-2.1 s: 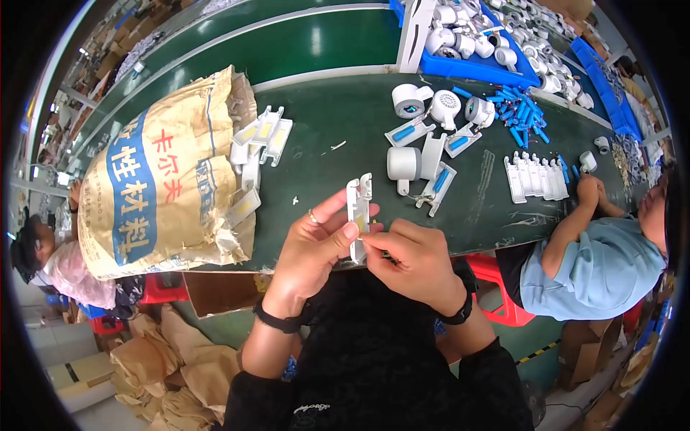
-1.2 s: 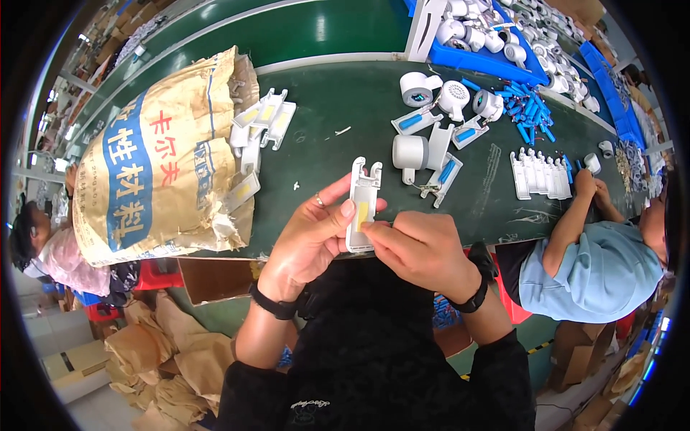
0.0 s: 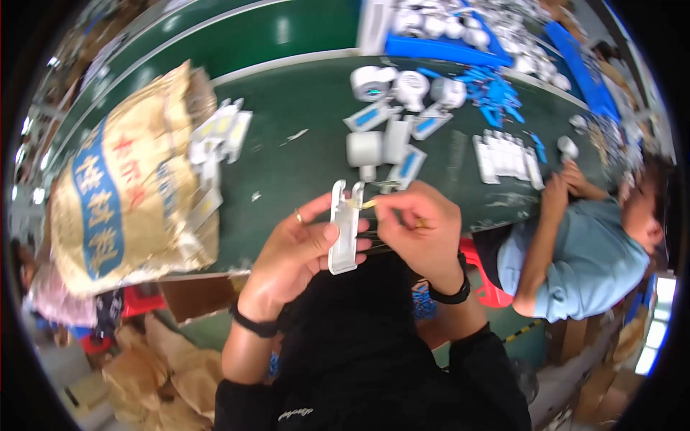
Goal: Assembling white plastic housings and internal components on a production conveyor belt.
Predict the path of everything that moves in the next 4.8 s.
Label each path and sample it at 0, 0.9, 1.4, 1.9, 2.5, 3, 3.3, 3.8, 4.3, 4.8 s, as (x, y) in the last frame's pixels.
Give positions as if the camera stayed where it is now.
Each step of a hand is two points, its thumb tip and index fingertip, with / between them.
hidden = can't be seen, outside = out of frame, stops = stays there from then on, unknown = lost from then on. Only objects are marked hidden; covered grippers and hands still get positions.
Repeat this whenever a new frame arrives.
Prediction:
white plastic handle shell: (345, 227) (474, 154) stops
white plastic handle shell: (222, 122) (222, 122) (245, 111) (303, 246) (287, 241) (289, 245) (315, 251) (456, 142) stops
yellow tape backing strip: hidden hidden (246, 125) (311, 254) (293, 243) (295, 247) (329, 238) (509, 242) (373, 323) hidden
left hand: (336, 225)/(344, 194) (403, 137)/(401, 112) (261, 134)/(242, 108) (303, 258)/(309, 205) (280, 237)/(290, 204) (284, 243)/(289, 207) (307, 248)/(317, 216) (460, 162)/(436, 140) (346, 259)/(361, 245) (231, 301)/(224, 284)
right hand: (380, 210)/(384, 204) (501, 226)/(490, 248) (369, 226)/(358, 194) (315, 234)/(308, 252) (311, 266)/(298, 260) (314, 266)/(301, 263) (348, 241)/(343, 231) (519, 251)/(516, 249) (363, 304)/(367, 308) (239, 257)/(229, 274)

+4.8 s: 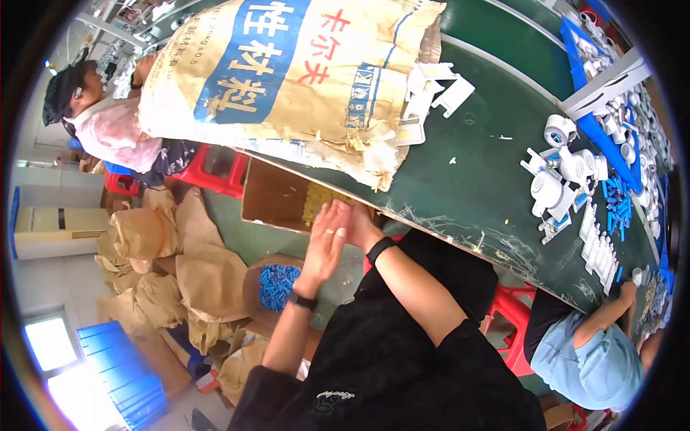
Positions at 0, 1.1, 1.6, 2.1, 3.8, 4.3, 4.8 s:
white plastic handle shell: (433, 72) (460, 54) (492, 209) (487, 211) (577, 266) stops
white fan head with wired battery handle: hidden hidden hidden hidden (625, 219) (606, 205) (613, 184)
left hand: (340, 230)/(342, 210) (458, 69)/(455, 41) (495, 209)/(500, 184) (483, 211)/(485, 179) (431, 263)/(433, 260) (319, 204)/(312, 195) (421, 281)/(447, 267)
right hand: (354, 192)/(330, 201) (489, 214)/(487, 197) (496, 228)/(478, 221) (490, 245)/(499, 233) (528, 272)/(526, 261) (602, 201)/(611, 205) (607, 182)/(608, 189)

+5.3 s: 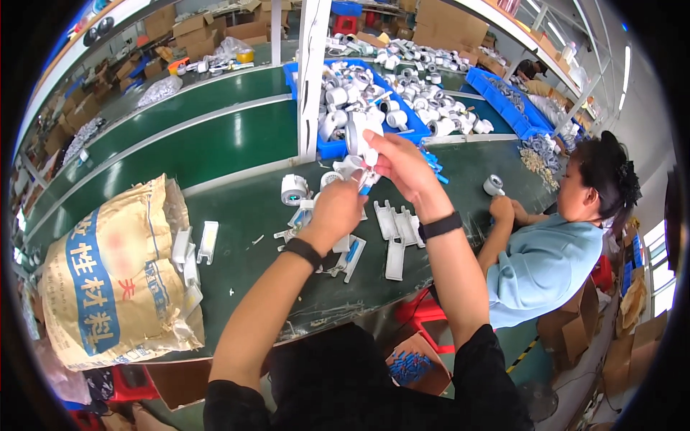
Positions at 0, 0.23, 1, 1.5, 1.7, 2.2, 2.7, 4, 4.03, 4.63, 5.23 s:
white fan head with wired battery handle: (363, 134) (300, 148) (231, 231) (216, 248) (219, 251) (229, 259) (189, 162) (192, 124) stops
white fan head with wired battery handle: (293, 190) (293, 190) (293, 190) (293, 190) (293, 190) (293, 190) (293, 190) (293, 190) (293, 190) (269, 194) (225, 173)
left hand: (361, 200)/(355, 172) (301, 239)/(295, 226) (240, 264)/(235, 262) (235, 255)/(243, 257) (232, 255)/(241, 258) (244, 271)/(223, 247) (199, 182)/(181, 150) (252, 163)/(250, 147) (270, 173)/(267, 156) (275, 193)/(267, 183) (228, 179)/(230, 161)
right hand: (367, 133)/(364, 141) (320, 140)/(296, 151) (234, 228)/(231, 238) (244, 267)/(247, 248) (246, 267)/(246, 253) (248, 266)/(250, 258) (239, 150)/(241, 146) (249, 119)/(260, 113) (262, 115)/(269, 111) (301, 198)/(300, 176) (248, 179)/(250, 168)

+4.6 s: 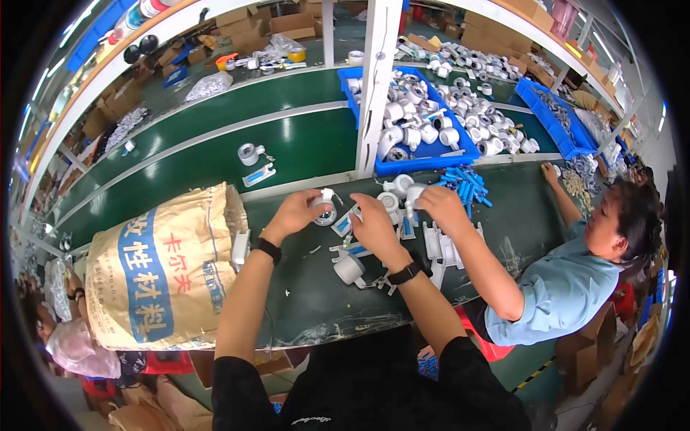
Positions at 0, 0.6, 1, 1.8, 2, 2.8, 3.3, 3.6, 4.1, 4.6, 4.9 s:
white fan head with wired battery handle: (323, 210) (285, 194) (275, 170) (272, 158) (275, 154) (261, 156) (242, 156) stops
white fan head with wired battery handle: (378, 222) (378, 222) (378, 222) (378, 222) (378, 222) (378, 222) (316, 211) (303, 215) (295, 219) (306, 218) (306, 216)
left hand: (329, 208)/(320, 196) (287, 198)/(288, 180) (280, 173)/(275, 158) (280, 156)/(278, 153) (279, 151)/(276, 151) (291, 264)/(283, 256) (327, 214)/(309, 201) (298, 215)/(307, 206) (279, 208)/(296, 207) (293, 209)/(300, 208) (301, 208)/(298, 206)
right hand: (353, 217)/(354, 196) (305, 197)/(307, 186) (304, 167)/(309, 158) (298, 158)/(297, 152) (297, 159)/(296, 156) (288, 163)/(287, 158) (331, 191)/(330, 184) (327, 243)/(330, 226) (328, 238)/(327, 231) (331, 229)/(331, 225) (321, 231)/(324, 228)

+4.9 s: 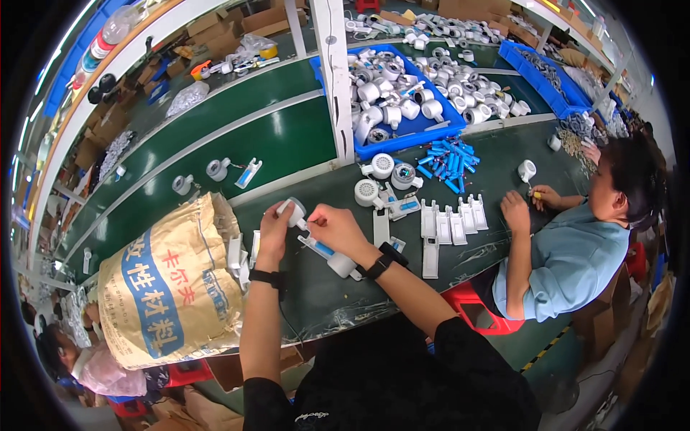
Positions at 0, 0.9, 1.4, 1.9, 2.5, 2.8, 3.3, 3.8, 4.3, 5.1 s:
white fan head with wired battery handle: (292, 212) (290, 227) (283, 208) (244, 148) (233, 159) stops
white fan head with wired battery handle: (403, 176) (403, 176) (403, 176) (403, 176) (404, 167) (334, 185) (310, 206) stops
white fan head with wired battery handle: (342, 264) (342, 264) (342, 264) (342, 264) (342, 264) (327, 269) (284, 261) stops
left hand: (289, 205)/(287, 203) (290, 243)/(281, 222) (278, 229)/(271, 198) (256, 155)/(237, 145) (365, 225)/(355, 212) (336, 283)/(335, 252) (286, 281)/(282, 283) (292, 281)/(307, 284) (298, 283)/(308, 290) (294, 287)/(297, 285)
right hand: (309, 225)/(313, 221) (305, 245)/(308, 243) (304, 238)/(306, 232) (411, 192)/(417, 170) (395, 180)/(408, 153) (330, 199)/(336, 164) (309, 218)/(308, 193) (325, 229)/(328, 227) (319, 220)/(319, 220) (331, 221)/(337, 214)

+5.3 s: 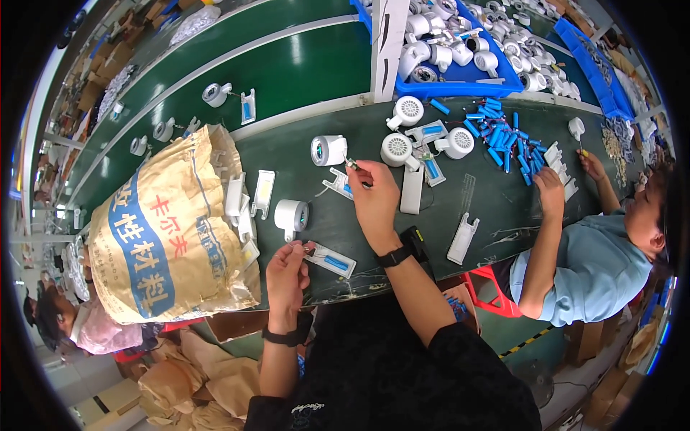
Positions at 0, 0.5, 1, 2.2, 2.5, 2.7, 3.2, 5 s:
white plastic handle shell: (263, 193) (263, 193) (263, 193) (263, 193) (263, 193) hidden hidden (340, 238)
white fan head with wired battery handle: (328, 150) (321, 158) (322, 157) (323, 153) (310, 105) (301, 84) (269, 57) (269, 57)
white fan head with wired battery handle: (291, 215) (291, 215) (291, 214) (295, 192) (286, 121) (276, 93) (247, 71) (247, 71)
left hand: (298, 246)/(301, 240) (297, 248)/(301, 244) (297, 249)/(302, 244) (301, 210)/(308, 218) (294, 135)/(301, 144) (281, 102)/(288, 108) (310, 116)/(296, 101) (341, 250)/(323, 208)
right hand: (351, 171)/(360, 163) (344, 178)/(351, 172) (344, 178)/(350, 175) (327, 169)/(348, 144) (305, 119)/(323, 105) (295, 90)/(313, 84) (378, 222)/(400, 189) (360, 242)/(350, 240)

